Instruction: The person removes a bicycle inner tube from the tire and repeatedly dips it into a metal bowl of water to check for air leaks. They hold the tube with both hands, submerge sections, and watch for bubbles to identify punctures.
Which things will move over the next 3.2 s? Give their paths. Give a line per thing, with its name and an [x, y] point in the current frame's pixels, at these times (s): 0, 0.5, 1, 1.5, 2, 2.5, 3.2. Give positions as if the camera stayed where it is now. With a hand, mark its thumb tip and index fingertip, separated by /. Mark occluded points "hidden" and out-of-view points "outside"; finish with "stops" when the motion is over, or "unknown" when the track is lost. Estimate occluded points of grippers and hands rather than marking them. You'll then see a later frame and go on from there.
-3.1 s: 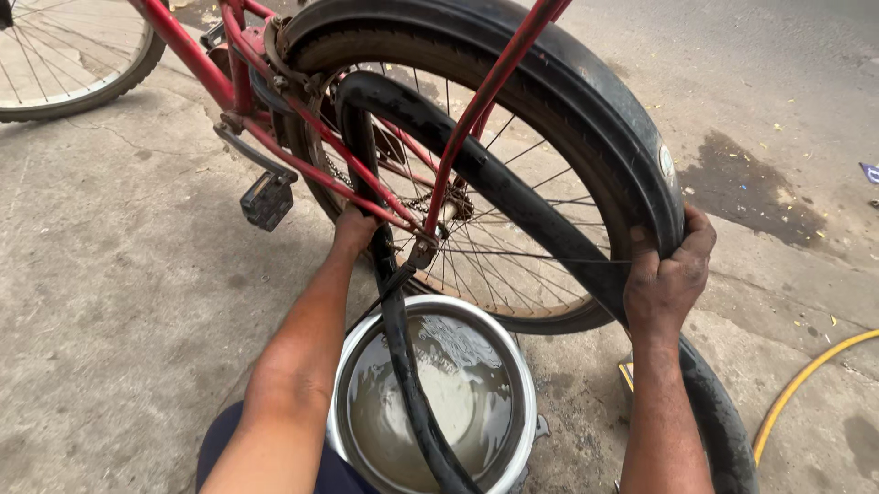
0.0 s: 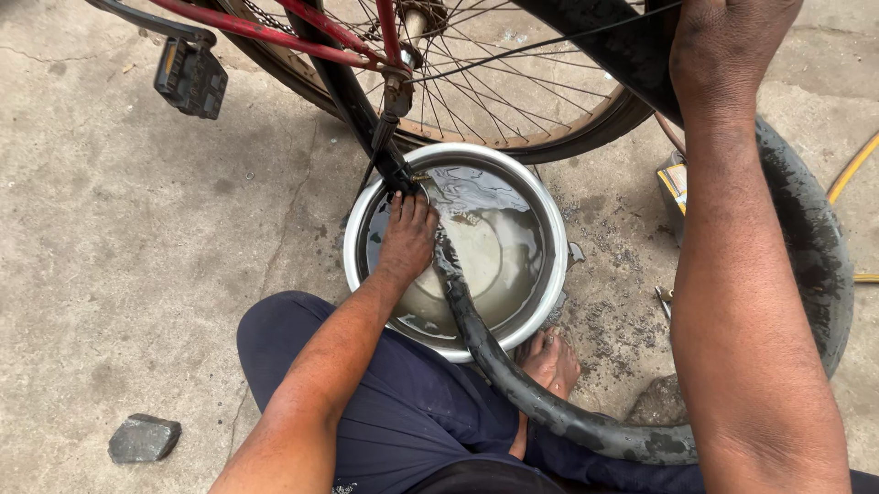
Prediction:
black rubber bicycle inner tube: [483, 343] outside [574, 14] outside outside outside outside
left hand: [425, 234]/[428, 207] [419, 237]/[421, 205] [415, 175]/[422, 156] [426, 168]/[417, 162] [432, 163]/[422, 156] [427, 165]/[423, 159] [397, 153]/[389, 152]

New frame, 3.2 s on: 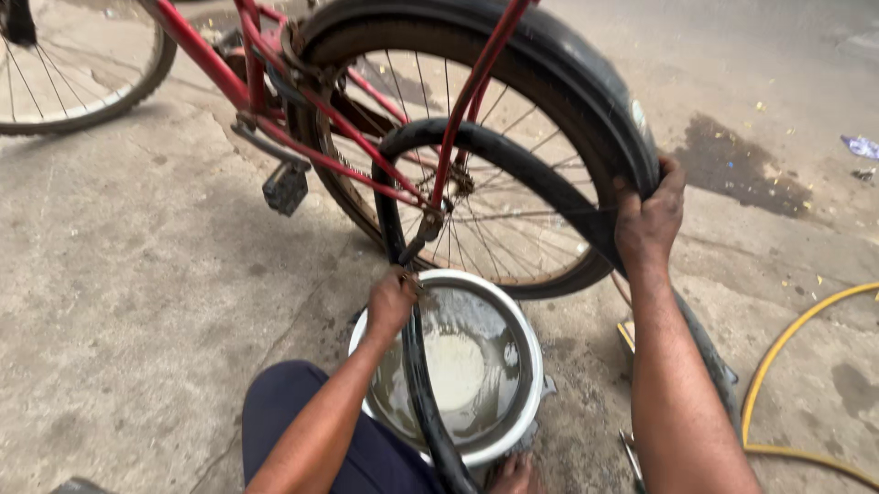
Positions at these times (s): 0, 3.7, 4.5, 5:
black rubber bicycle inner tube: [549, 185] [503, 373] [512, 337] [513, 322]
left hand: [413, 275]/[406, 274] [398, 103]/[397, 101] unknown
right hand: [623, 179]/[656, 158] [567, 442]/[585, 436] [598, 435]/[616, 434] [626, 442]/[641, 439]

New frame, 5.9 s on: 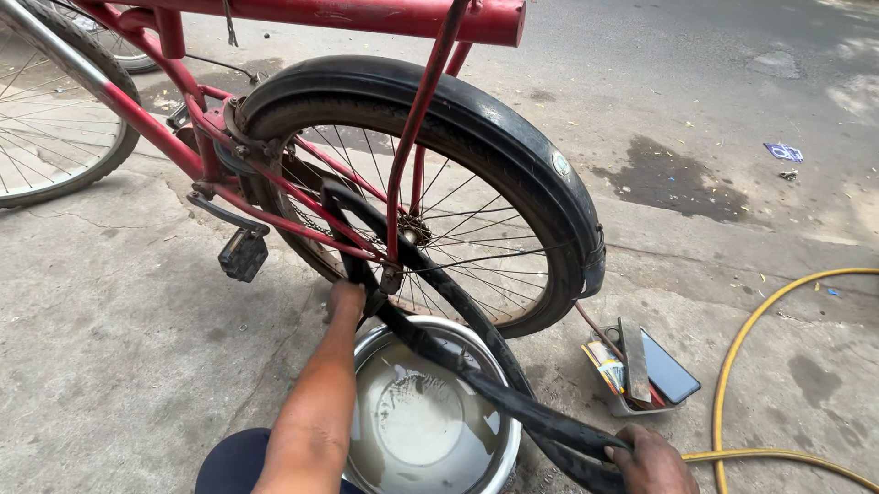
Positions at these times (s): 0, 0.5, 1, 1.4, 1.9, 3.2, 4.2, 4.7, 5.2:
black rubber bicycle inner tube: [453, 364] [495, 358] [518, 391] [515, 382] [502, 398] [452, 392] hidden hidden [469, 388]
left hand: [363, 285]/[351, 285] [383, 309]/[379, 307] [486, 363]/[497, 365] [506, 390]/[510, 373] [504, 418]/[515, 397] [457, 422]/[450, 421] unknown
right hand: [612, 453]/[622, 442] [669, 449]/[682, 443] outside [613, 479]/[626, 458] [538, 431]/[543, 413] [502, 450]/[520, 430] [523, 431]/[519, 419] [526, 437]/[522, 420] [515, 443]/[524, 431]

